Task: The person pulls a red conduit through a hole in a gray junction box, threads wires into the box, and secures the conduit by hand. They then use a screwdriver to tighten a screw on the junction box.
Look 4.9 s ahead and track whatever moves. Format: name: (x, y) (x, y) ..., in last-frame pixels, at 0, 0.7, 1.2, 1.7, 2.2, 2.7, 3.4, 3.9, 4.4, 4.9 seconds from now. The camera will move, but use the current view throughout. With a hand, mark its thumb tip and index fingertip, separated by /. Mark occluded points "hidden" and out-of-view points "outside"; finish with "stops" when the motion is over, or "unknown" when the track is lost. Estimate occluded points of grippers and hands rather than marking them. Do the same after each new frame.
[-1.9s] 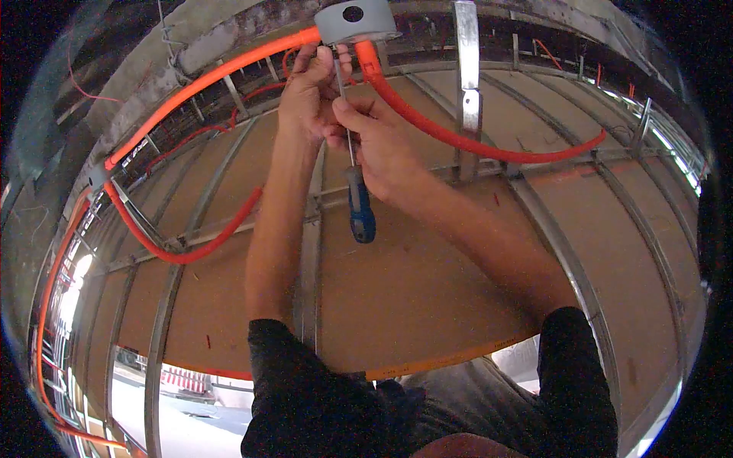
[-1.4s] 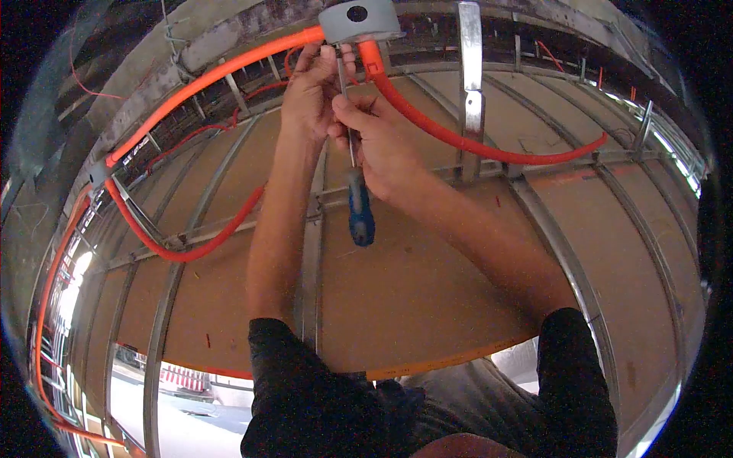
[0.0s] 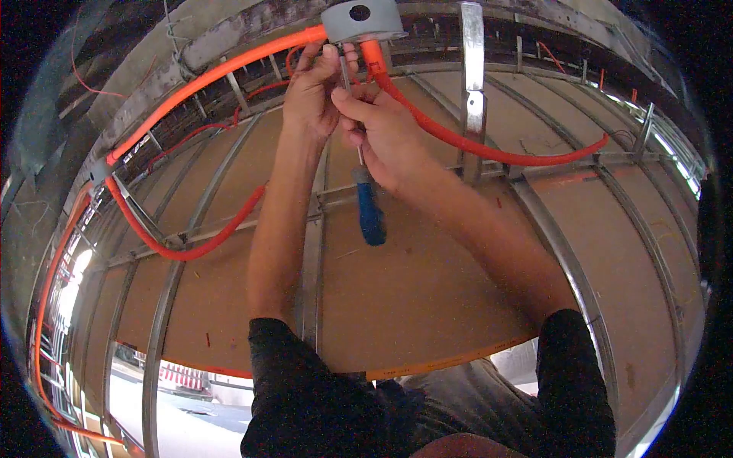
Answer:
blue-handled screwdriver: (363, 181) (363, 180) (365, 178) (362, 178) (363, 177) (361, 178) (362, 177) (406, 189) (447, 167) (397, 190)
left hand: (328, 49)/(326, 40) (329, 51)/(328, 43) (329, 50)/(330, 42) (329, 49)/(326, 42) (328, 48)/(328, 42) (328, 50)/(326, 42) (326, 50)/(324, 44) (324, 64)/(320, 45) (370, 73)/(360, 49) (383, 156)/(393, 137)
right hand: (343, 86)/(339, 97) (346, 84)/(338, 93) (346, 83)/(338, 90) (344, 82)/(335, 92) (346, 79)/(338, 86) (341, 79)/(336, 86) (345, 77)/(334, 83) (358, 89)/(356, 99) (430, 86)/(428, 92) (337, 126)/(353, 114)

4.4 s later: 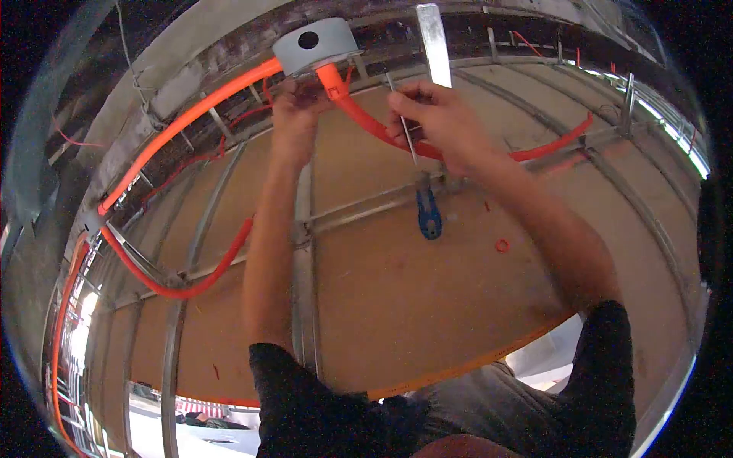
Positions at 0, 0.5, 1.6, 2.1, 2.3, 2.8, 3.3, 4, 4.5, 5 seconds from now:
blue-handled screwdriver: (421, 183) (374, 215) (398, 240) (369, 168) (400, 176) (395, 157) (408, 159) stops
left hand: (333, 97)/(320, 74) (357, 181)/(365, 158) (410, 220)/(409, 219) (379, 148)/(382, 158) (404, 155)/(406, 159) (377, 137)/(383, 129) (339, 76)/(341, 62) (341, 73)/(343, 66) stops
right hand: (392, 103)/(392, 109) (300, 164)/(316, 147) (499, 156)/(490, 140) (377, 101)/(375, 100) (391, 108)/(391, 104) (366, 92)/(366, 90) (367, 98)/(368, 88) (369, 94)/(368, 88) (364, 93)/(366, 89) (363, 92)/(363, 88)

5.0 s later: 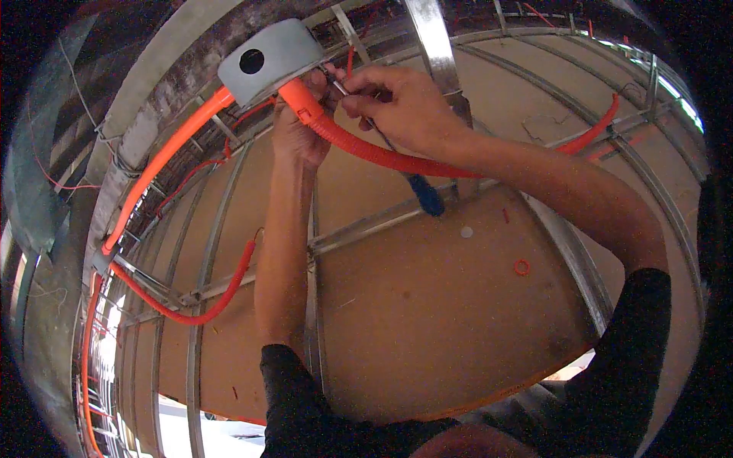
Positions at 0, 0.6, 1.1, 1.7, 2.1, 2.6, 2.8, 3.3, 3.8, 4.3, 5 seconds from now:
blue-handled screwdriver: (412, 177) (405, 176) (401, 179) (399, 180) (390, 181) (390, 181) (391, 180) (393, 180) (388, 181) (394, 179) (394, 175)
left hand: (317, 79)/(318, 72) (312, 82)/(322, 76) (313, 82)/(320, 76) (323, 88)/(329, 80) (316, 90)/(327, 86) (316, 89)/(327, 81) (323, 88)/(332, 77) (325, 87)/(332, 74) (325, 88)/(334, 80) (324, 90)/(334, 78) (328, 84)/(323, 71)
right hand: (345, 103)/(346, 96) (348, 97)/(340, 94) (343, 115)/(348, 105) (344, 113)/(344, 110) (343, 117)/(342, 114) (347, 115)/(346, 112) (346, 114)/(343, 110) (344, 116)/(343, 110) (342, 111)/(339, 111) (345, 109)/(344, 113) (341, 114)/(342, 108)

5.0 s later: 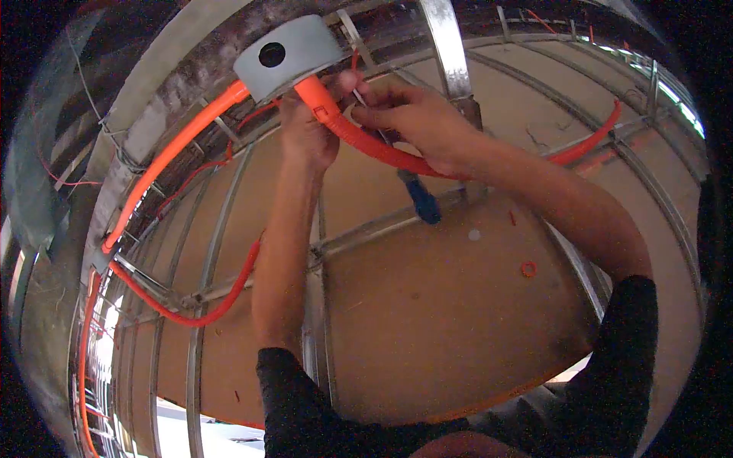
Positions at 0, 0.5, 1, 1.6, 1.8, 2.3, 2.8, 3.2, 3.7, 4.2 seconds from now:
blue-handled screwdriver: (408, 176) (415, 178) (425, 176) (401, 178) (409, 193) (417, 185) (421, 186) (396, 183) (394, 175) (399, 171)
left hand: (343, 84)/(338, 71) (313, 120)/(311, 80) (300, 61)/(308, 55) (315, 119)/(334, 101) (337, 112)/(356, 100) (362, 96)/(370, 76) (337, 98)/(336, 88) (337, 89)/(339, 78) (344, 80)/(347, 71) (344, 78)/(344, 70)
right hand: (356, 114)/(357, 109) (363, 112)/(367, 110) (364, 108)/(366, 106) (344, 115)/(344, 116) (346, 122)/(343, 116) (345, 107)/(350, 119) (364, 133)/(359, 121) (360, 128)/(357, 122) (369, 120)/(362, 106) (369, 113)/(361, 103)

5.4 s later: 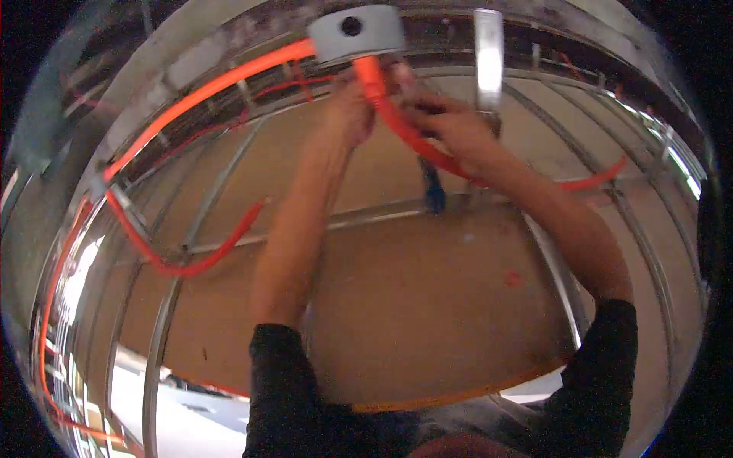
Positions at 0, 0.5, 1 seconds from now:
blue-handled screwdriver: (427, 168) (419, 196) (415, 196)
left hand: (393, 73)/(399, 64) (409, 102)/(408, 96) (370, 129)/(362, 101)
right hand: (413, 122)/(402, 108) (398, 132)/(395, 124) (427, 125)/(440, 135)

